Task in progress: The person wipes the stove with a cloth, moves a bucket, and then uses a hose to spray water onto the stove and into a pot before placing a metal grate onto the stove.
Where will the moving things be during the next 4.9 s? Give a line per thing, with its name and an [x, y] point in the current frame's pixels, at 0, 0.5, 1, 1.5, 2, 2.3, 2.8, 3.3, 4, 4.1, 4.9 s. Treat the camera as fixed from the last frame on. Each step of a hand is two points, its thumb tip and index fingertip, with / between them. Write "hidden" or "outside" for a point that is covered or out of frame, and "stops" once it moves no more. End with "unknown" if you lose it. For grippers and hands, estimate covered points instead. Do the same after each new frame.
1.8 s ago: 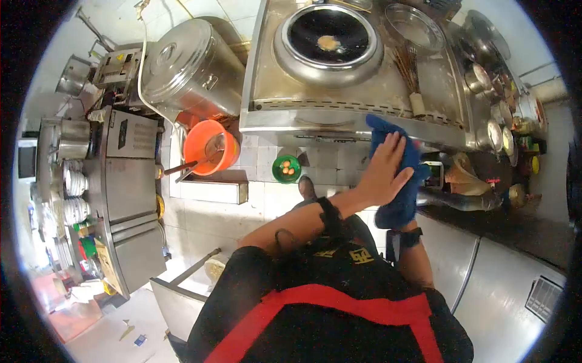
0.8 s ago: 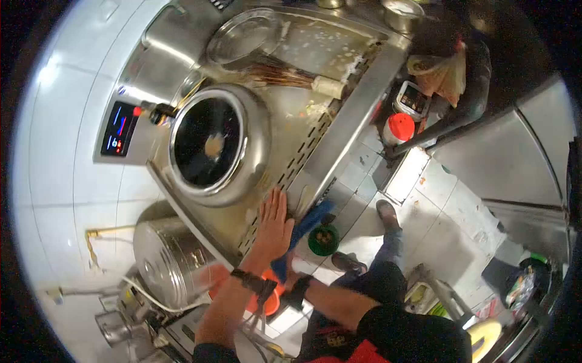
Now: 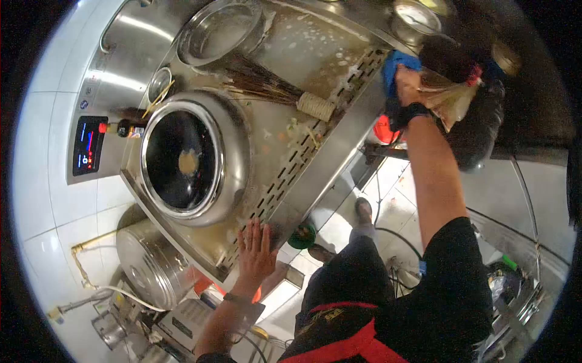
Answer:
blue cleaning cloth: [397, 67] [374, 106] [379, 91] [312, 158] [378, 76] [348, 141] [360, 126] [308, 205] [334, 138] [348, 137] [322, 180]
left hand: [275, 251]/[265, 226] [279, 244]/[267, 222] [280, 245]/[270, 224] [296, 244]/[274, 232] [309, 226]/[271, 208] [309, 228]/[271, 212] [308, 227]/[271, 211] [307, 224]/[271, 208] [300, 223]/[269, 208] [297, 222]/[267, 207] [302, 234]/[270, 222]
right hand: [396, 67]/[395, 65] [367, 113]/[388, 106] [383, 86]/[385, 84] [316, 155]/[324, 145] [369, 79]/[372, 76] [346, 130]/[347, 127] [359, 109]/[361, 104] [308, 196]/[305, 187] [345, 141]/[329, 133] [351, 135]/[342, 124] [308, 188]/[298, 175]

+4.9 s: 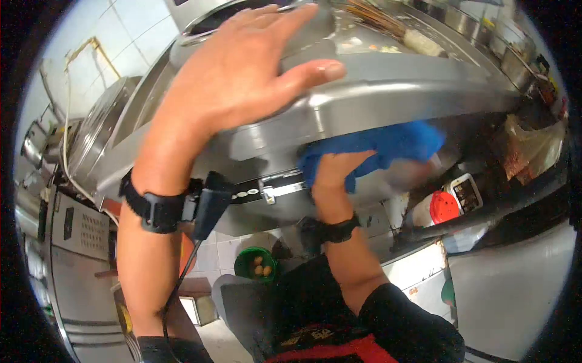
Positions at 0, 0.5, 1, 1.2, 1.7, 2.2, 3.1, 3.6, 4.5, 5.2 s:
blue cleaning cloth: [382, 145] [194, 243] [220, 260] [220, 297] [167, 185] [201, 235] [148, 208] [237, 232] [291, 214] [225, 229]
left hand: [333, 69]/[302, 2] [331, 70]/[292, 1] [191, 265]/[209, 269] [240, 278]/[241, 265] [182, 176]/[179, 173] [205, 209]/[207, 207] [187, 151]/[124, 127] [255, 204]/[244, 200] [316, 193]/[315, 186] [228, 236]/[220, 226]
right hand: [356, 134]/[351, 115] [167, 216]/[167, 211] [218, 306]/[202, 288] [245, 326]/[224, 317] [240, 118]/[227, 77] [233, 119]/[214, 70] [237, 114]/[223, 64] [241, 100]/[226, 64] [249, 98]/[244, 65] [241, 114]/[246, 77]

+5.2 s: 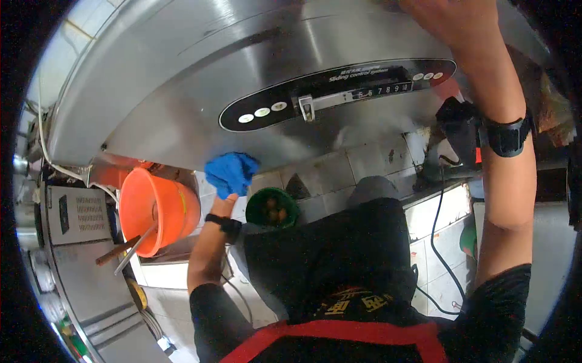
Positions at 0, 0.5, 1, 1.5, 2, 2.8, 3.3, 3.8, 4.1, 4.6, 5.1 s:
blue cleaning cloth: [231, 172] [322, 154] [219, 188] [342, 219] [327, 163] [357, 141] [395, 130] [443, 100] [510, 75] [433, 120] [470, 102]
left hand: [236, 180]/[225, 169] [312, 167]/[308, 162] [237, 187]/[236, 173] [339, 270]/[347, 241] unknown

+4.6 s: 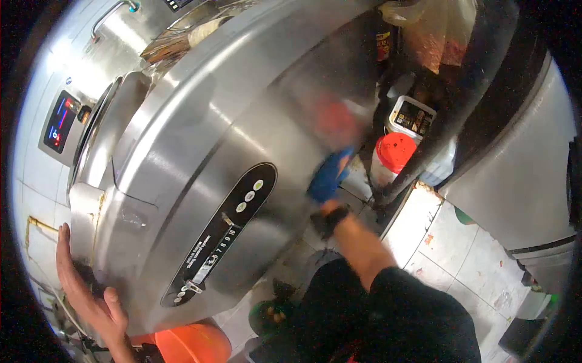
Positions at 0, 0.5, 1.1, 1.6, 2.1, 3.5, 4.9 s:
blue cleaning cloth: [329, 176] [341, 134] [261, 273] outside hidden hidden hidden
left hand: [107, 284]/[60, 235] [107, 279]/[61, 237] [128, 288]/[110, 276] unknown
right hand: [343, 154]/[345, 146] [320, 110]/[323, 106] [260, 280]/[256, 274] outside unknown

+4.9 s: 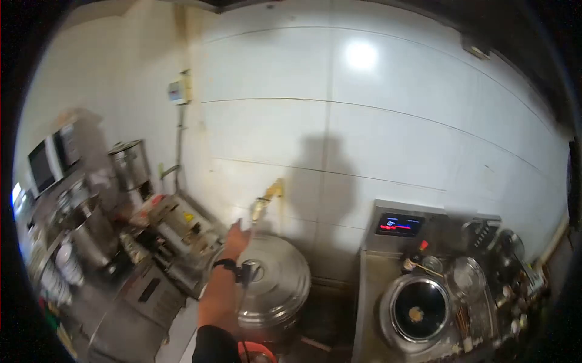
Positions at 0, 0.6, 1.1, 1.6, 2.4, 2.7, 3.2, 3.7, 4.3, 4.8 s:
white water hose: [216, 254] [247, 246] [252, 242] [246, 246] [232, 313] outside outside outside outside [300, 337]

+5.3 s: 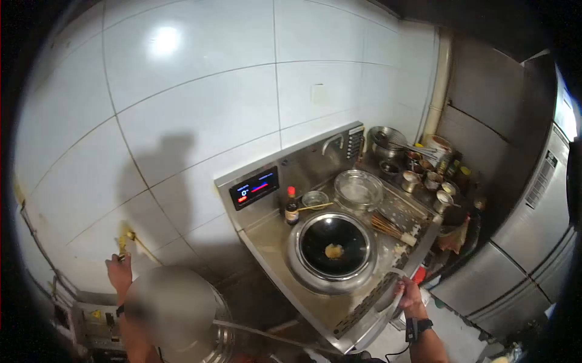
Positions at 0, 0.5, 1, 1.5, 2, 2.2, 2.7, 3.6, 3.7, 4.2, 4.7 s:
white water hose: [268, 336] [280, 335] [287, 330] [346, 331] [331, 351] [305, 339] [314, 333] [332, 329] [331, 330] [339, 318] [360, 290]
left hand: [125, 256]/[119, 259] [122, 258]/[114, 258] [275, 330]/[265, 319] [377, 348]/[368, 347] [383, 343]/[374, 339] [361, 345]/[352, 341] [368, 320]/[357, 313] [399, 274]/[392, 274] [401, 274]/[396, 274] [395, 245]/[389, 245] [385, 267]/[379, 271]
right hand: [403, 276]/[400, 280] [396, 277]/[396, 281] [406, 264]/[407, 267] [418, 239]/[419, 242] [420, 234]/[418, 239] [412, 243]/[411, 248] [392, 242]/[392, 244] [387, 230]/[393, 231] [388, 227]/[394, 228] [377, 221]/[375, 227] [338, 164]/[339, 170]

